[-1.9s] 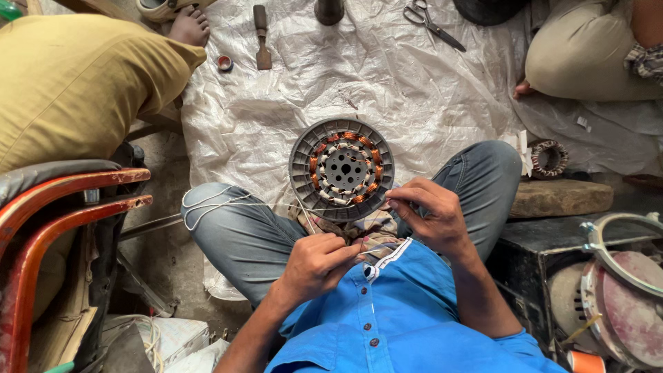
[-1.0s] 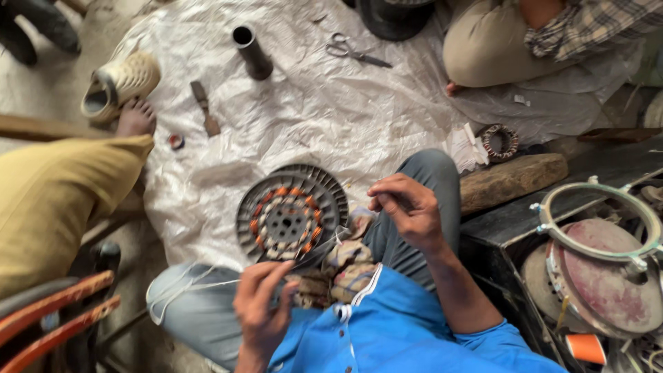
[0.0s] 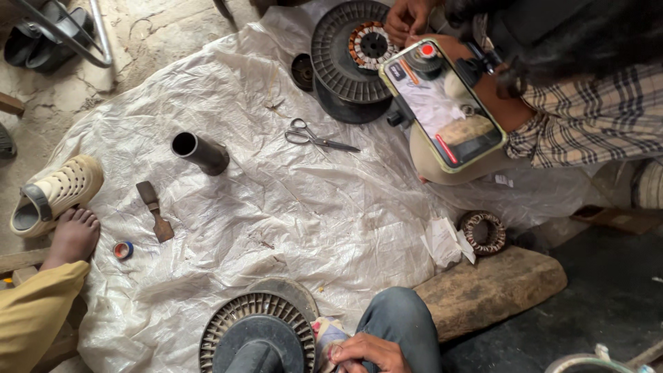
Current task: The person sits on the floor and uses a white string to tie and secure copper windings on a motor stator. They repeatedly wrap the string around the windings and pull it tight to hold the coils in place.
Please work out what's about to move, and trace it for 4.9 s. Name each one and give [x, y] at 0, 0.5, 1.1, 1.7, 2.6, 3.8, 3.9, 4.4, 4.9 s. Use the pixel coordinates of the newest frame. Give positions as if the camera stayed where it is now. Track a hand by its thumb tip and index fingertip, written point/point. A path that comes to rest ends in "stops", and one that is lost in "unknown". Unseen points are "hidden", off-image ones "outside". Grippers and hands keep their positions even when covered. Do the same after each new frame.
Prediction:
white string: hidden hidden [213, 293] [306, 272] [252, 263] [241, 267] stops
left hand: [109, 214]/[105, 213] [116, 211]/[112, 211] [263, 279]/[259, 260] [250, 282]/[242, 274] [349, 296]/[347, 286] [330, 255]/[323, 250] [334, 255]/[325, 249] [345, 254]/[337, 245] [348, 257]/[342, 250]
right hand: [345, 361]/[340, 357] [355, 352]/[348, 347] [395, 269]/[395, 259] [412, 285]/[408, 275] [359, 288]/[352, 279] [368, 231]/[369, 226] [366, 225]/[367, 220] [363, 216]/[360, 211] [359, 218]/[357, 213]

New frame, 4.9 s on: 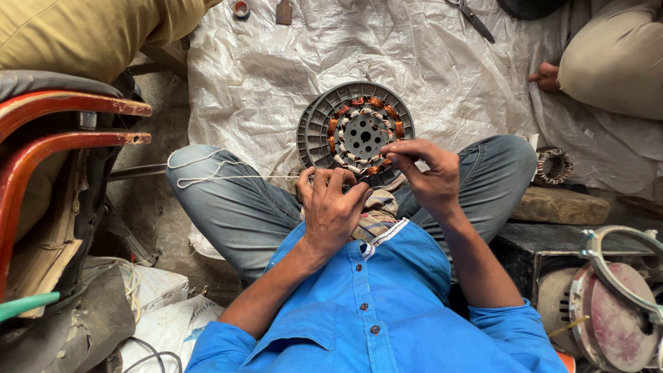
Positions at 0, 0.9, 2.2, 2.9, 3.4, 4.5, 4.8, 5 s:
white string: [259, 177] [261, 177] [285, 178] [295, 209] [368, 169] [360, 174] [392, 169] [390, 169]
left hand: [369, 195]/[364, 187] [366, 194]/[367, 181] [377, 205]/[379, 192] [359, 230]/[370, 237] [335, 192]/[343, 198] [351, 199]/[354, 198] [343, 198]/[345, 196] [349, 199]/[350, 198]
right hand: [393, 156]/[392, 149] [374, 154]/[373, 145] [352, 280]/[337, 267] [380, 211]/[374, 201] [660, 146]/[652, 137] [397, 200]/[402, 193] [632, 131]/[613, 138] [445, 166]/[463, 139]

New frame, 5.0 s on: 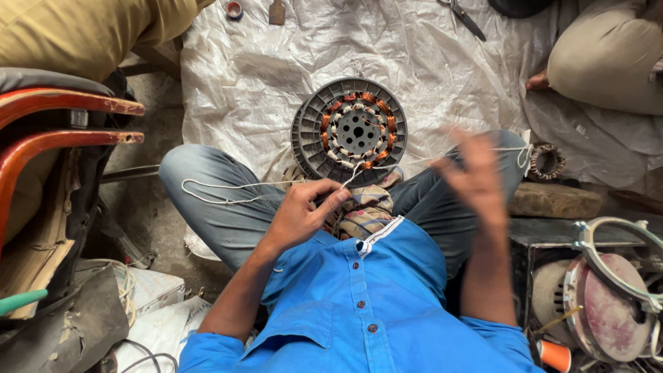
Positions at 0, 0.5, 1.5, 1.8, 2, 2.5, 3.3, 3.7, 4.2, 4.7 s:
white string: [385, 167] [432, 168] [450, 182] [455, 186] [457, 186] [456, 199] [459, 159] stops
left hand: [345, 197]/[346, 195] [337, 196]/[339, 194] [333, 192]/[339, 194] [329, 180]/[337, 185] [344, 175]/[347, 170] [334, 173]/[338, 160] [333, 187]/[342, 181] [333, 158]/[339, 141] [343, 160]/[340, 153] [360, 174]/[357, 161]

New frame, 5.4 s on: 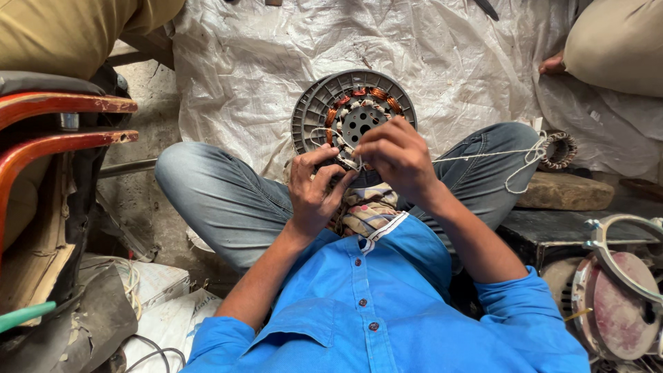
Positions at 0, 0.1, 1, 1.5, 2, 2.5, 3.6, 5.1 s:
white string: [461, 157] [460, 157] [462, 157] [471, 164] [471, 157] [478, 188] [474, 206] [474, 203]
left hand: [354, 174]/[340, 172] [354, 173]/[339, 172] [367, 181]/[359, 162] [365, 175]/[362, 158] [363, 175]/[359, 160] [364, 175]/[360, 159] [349, 176]/[353, 162] [350, 173]/[354, 161]
right hand: [362, 155]/[359, 152] [363, 150]/[360, 147] [355, 140]/[358, 135] [389, 168]/[410, 138] [513, 151]/[524, 147] [382, 221]/[385, 212] [366, 199]/[360, 192] [351, 202]/[343, 197]

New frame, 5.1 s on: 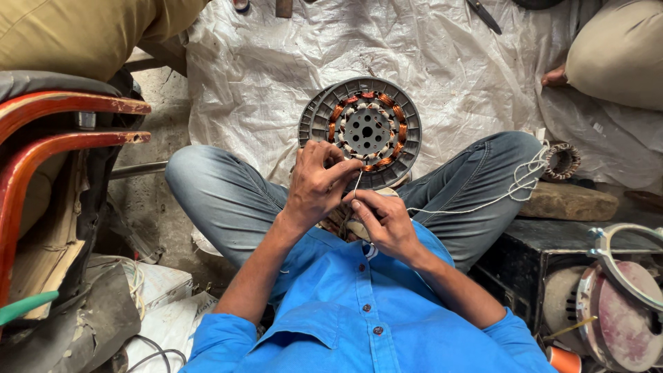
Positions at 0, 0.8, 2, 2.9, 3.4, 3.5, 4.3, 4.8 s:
white string: [477, 208] [486, 202] [485, 179] [374, 211] [361, 193] [355, 183] [349, 194] [338, 172]
left hand: [355, 177]/[358, 165] [371, 234]/[372, 221] [345, 242]/[340, 196] [331, 219]/[336, 216] [355, 227]/[347, 186] [352, 224]/[355, 204] [278, 196]/[290, 197] [344, 220]/[350, 196]
right hand: [354, 205]/[347, 200] [388, 237]/[384, 229] [415, 211]/[414, 205] [389, 216]/[393, 205] [371, 220]/[375, 210] [372, 220]/[377, 209] [409, 195]/[416, 185] [370, 210]/[374, 201]

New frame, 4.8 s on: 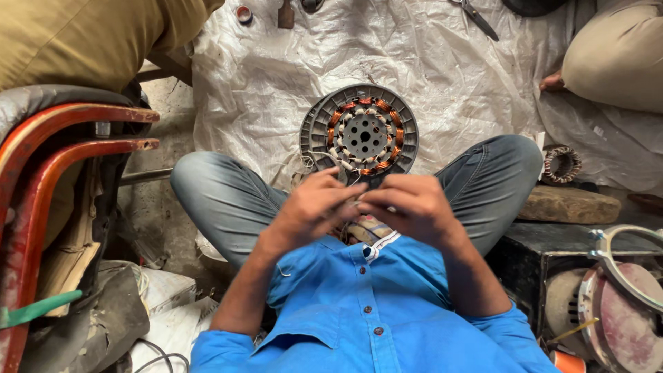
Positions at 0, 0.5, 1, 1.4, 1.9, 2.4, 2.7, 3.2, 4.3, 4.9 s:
white string: [337, 171] [364, 189] [332, 198] [325, 194] [313, 174] [319, 176] [318, 176] [318, 176] [310, 165] [309, 165]
left hand: [344, 218]/[349, 194] [358, 210]/[352, 172] [329, 208]/[330, 200] [356, 249]/[355, 239] [363, 224]/[361, 197] [369, 214]/[367, 204] [359, 208]/[358, 204] [351, 205]/[357, 204] [358, 189]/[348, 179] [354, 186]/[348, 182]
right hand: [368, 207]/[372, 198] [375, 204]/[377, 194] [414, 185]/[417, 176] [452, 161]/[456, 150] [418, 176]/[417, 162] [378, 213]/[375, 201] [376, 212]/[376, 201] [377, 211]/[383, 202] [385, 164]/[387, 159] [384, 158]/[385, 154]

